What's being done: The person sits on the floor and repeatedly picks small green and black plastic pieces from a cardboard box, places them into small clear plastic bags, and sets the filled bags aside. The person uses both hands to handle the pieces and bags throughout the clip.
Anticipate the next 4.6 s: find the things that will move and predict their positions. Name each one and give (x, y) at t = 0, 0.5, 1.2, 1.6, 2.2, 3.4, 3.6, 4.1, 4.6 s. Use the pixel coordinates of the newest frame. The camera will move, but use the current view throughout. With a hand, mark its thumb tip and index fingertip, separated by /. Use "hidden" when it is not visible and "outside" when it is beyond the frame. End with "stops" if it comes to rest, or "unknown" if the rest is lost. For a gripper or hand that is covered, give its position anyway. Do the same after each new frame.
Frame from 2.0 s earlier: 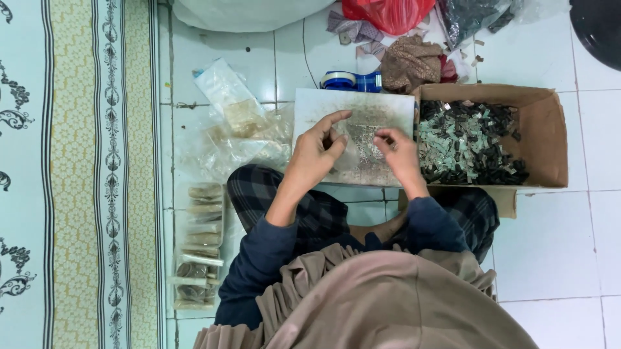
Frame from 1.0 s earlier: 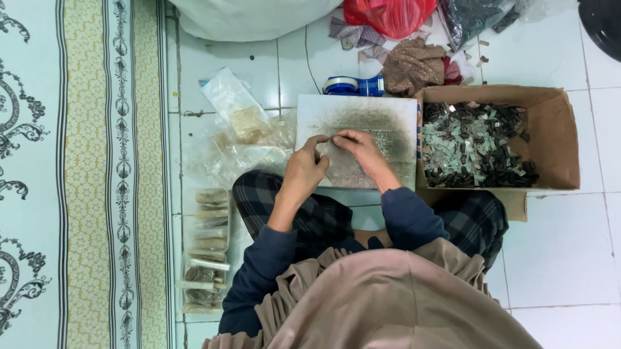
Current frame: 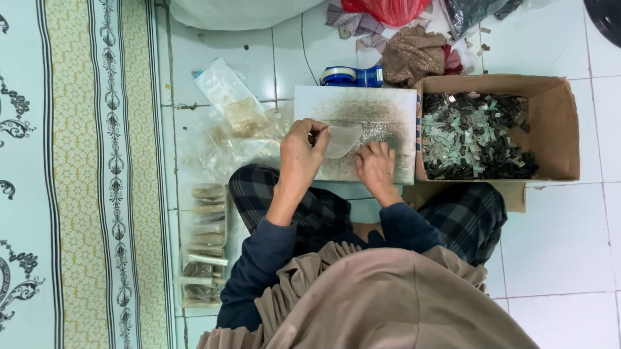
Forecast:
small clear plastic bag: (342, 140) (352, 141) (342, 141) (332, 144) (336, 127) (345, 152) (345, 159) (343, 149) (345, 146)
left hand: (324, 129)/(324, 132) (335, 134)/(339, 121) (325, 128)/(329, 110) (323, 130)/(328, 108) (309, 125)/(318, 108) (334, 161)/(342, 150) (335, 172)/(345, 164) (333, 158)/(335, 158) (332, 149)/(332, 165)
right hand: (356, 157)/(360, 154) (368, 152)/(371, 149) (363, 129)/(356, 114) (343, 144)/(342, 128) (329, 134)/(332, 117) (360, 178)/(349, 170) (359, 187)/(346, 173) (345, 165)/(351, 147) (363, 152)/(358, 154)

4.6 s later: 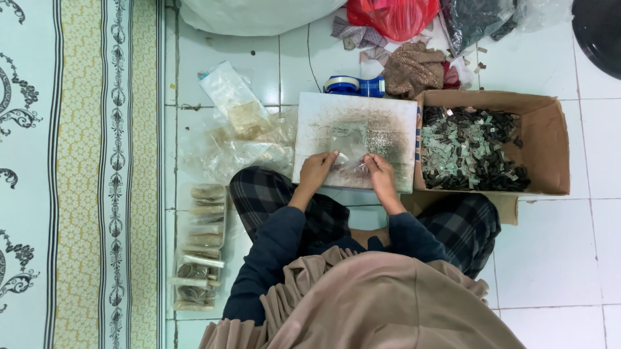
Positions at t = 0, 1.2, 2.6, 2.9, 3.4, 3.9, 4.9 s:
left hand: (336, 152)/(334, 168) (332, 174)/(331, 164) (335, 164)/(336, 152) (333, 148)/(335, 146) (334, 154)/(334, 146) (329, 140)/(330, 134) (331, 143)/(341, 143)
right hand: (365, 157)/(361, 159) (346, 185)/(355, 159) (356, 163)/(357, 154) (357, 151)/(364, 152) (355, 155)/(359, 147) (356, 140)/(363, 147) (382, 82)/(379, 78)

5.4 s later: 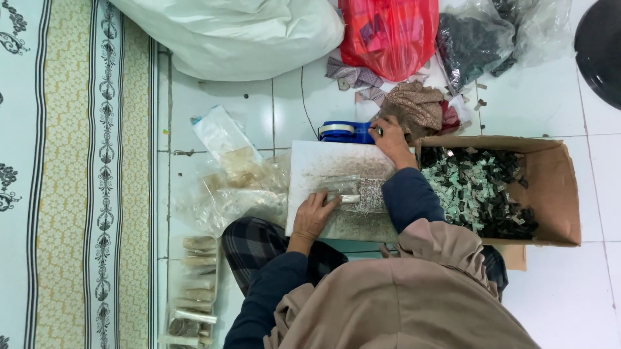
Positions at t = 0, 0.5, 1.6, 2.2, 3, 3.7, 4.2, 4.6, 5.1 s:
small clear plastic bag: (346, 197) (346, 196) (348, 189) (339, 186) (346, 192) (315, 232) (213, 280) (193, 272) (192, 271)
left hand: (330, 198)/(339, 199) (327, 197)/(339, 197) (328, 188)/(337, 190) (330, 188)/(336, 189) (332, 192)/(337, 189) (311, 235)/(312, 234) (202, 277)/(204, 272) (196, 275)/(180, 274) (226, 269)/(223, 252)
right hand: (370, 128)/(371, 125) (384, 127)/(384, 127) (360, 187)/(358, 182) (348, 186)/(346, 181) (364, 195)/(368, 182) (324, 231)/(321, 229) (217, 287)/(201, 276) (221, 282)/(208, 274) (239, 260)/(235, 255)

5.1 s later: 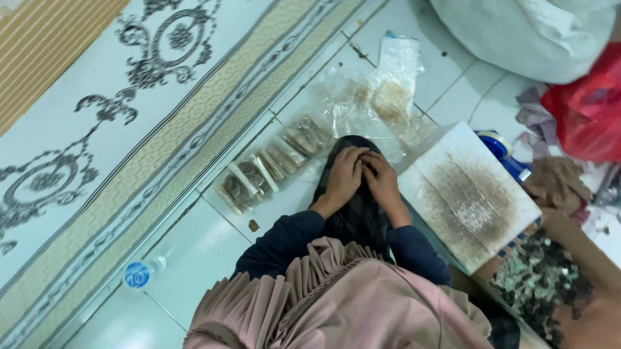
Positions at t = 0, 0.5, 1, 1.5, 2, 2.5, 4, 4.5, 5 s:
brown patterned cloth: (557, 184) (557, 184) (557, 184) (561, 178) (472, 248) (457, 233) outside stops
left hand: (357, 159)/(367, 146) (462, 216)/(473, 215) (456, 213)/(465, 215) (449, 212)/(458, 213) (509, 228)/(539, 267) (508, 253)/(512, 240) (497, 271)/(508, 273) (513, 232)/(526, 229) (509, 224)/(510, 221)
right hand: (364, 163)/(361, 157) (479, 225)/(478, 219) (540, 196)/(541, 192) (572, 185)/(571, 182) (554, 293)/(561, 269) (481, 274)/(466, 243) (547, 286)/(549, 283) (537, 255)/(537, 247) (517, 253)/(518, 247)

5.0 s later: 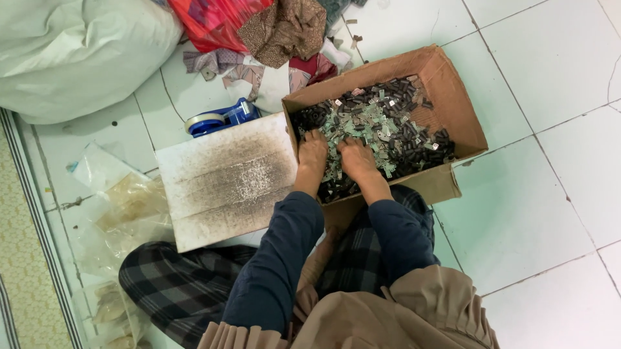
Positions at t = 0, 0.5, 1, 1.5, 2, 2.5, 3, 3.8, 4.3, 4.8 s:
small green flat piece: hidden hidden (343, 157) (296, 163) (224, 171) (227, 177) stops
small shiny green flat piece: hidden hidden (354, 149) (317, 158) (235, 167) stops
small shiny green flat piece: hidden hidden hidden hidden hidden hidden hidden (354, 163) (354, 148) (355, 145)
left hand: (319, 145)/(318, 141) (327, 173)/(331, 173) (337, 174)/(343, 158) (293, 170)/(291, 157) (210, 172)/(203, 155) (324, 153)/(332, 144) (326, 157)/(328, 145) (327, 160)/(331, 155) (330, 145)/(335, 140) (330, 144)/(335, 141)
right hand: (343, 158)/(339, 151) (353, 169)/(346, 159) (355, 157)/(355, 153) (313, 163)/(312, 158) (228, 167)/(224, 159) (368, 151)/(366, 147) (356, 162)/(356, 155) (353, 161)/(354, 157) (363, 146)/(361, 145) (356, 154)/(352, 144)

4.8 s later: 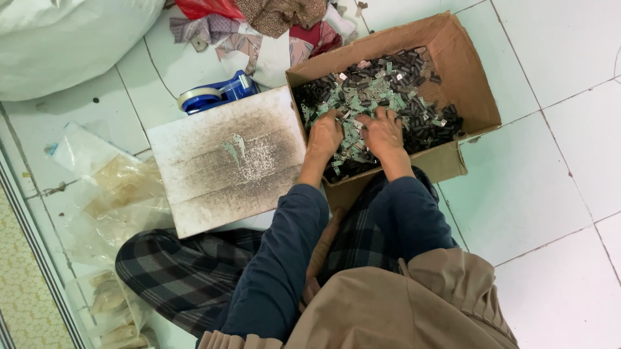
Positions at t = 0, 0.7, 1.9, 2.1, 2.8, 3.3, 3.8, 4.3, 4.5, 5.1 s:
small green flat piece: hidden (347, 124) (235, 171) (235, 171) (235, 171) (235, 171) (235, 171) (235, 171) (235, 171) hidden
small shiny green flat piece: hidden hidden hidden hidden hidden (378, 121) (381, 117) (368, 122) (283, 164) (225, 174)
left hand: (336, 121)/(341, 117) (343, 133)/(346, 123) (270, 173)/(271, 158) (343, 150)/(355, 141) (344, 148)/(347, 129) (350, 148)/(357, 140) (353, 143)/(355, 139) (337, 137)/(341, 130) (261, 174)/(263, 166) (275, 142)/(281, 130)
right hand: (363, 131)/(359, 121) (372, 121)/(372, 118) (333, 145)/(328, 139) (366, 150)/(367, 143) (366, 136)/(365, 134) (376, 126)/(375, 123) (380, 121)/(379, 116) (369, 130)/(370, 123) (288, 171)/(286, 158) (341, 113)/(336, 104)

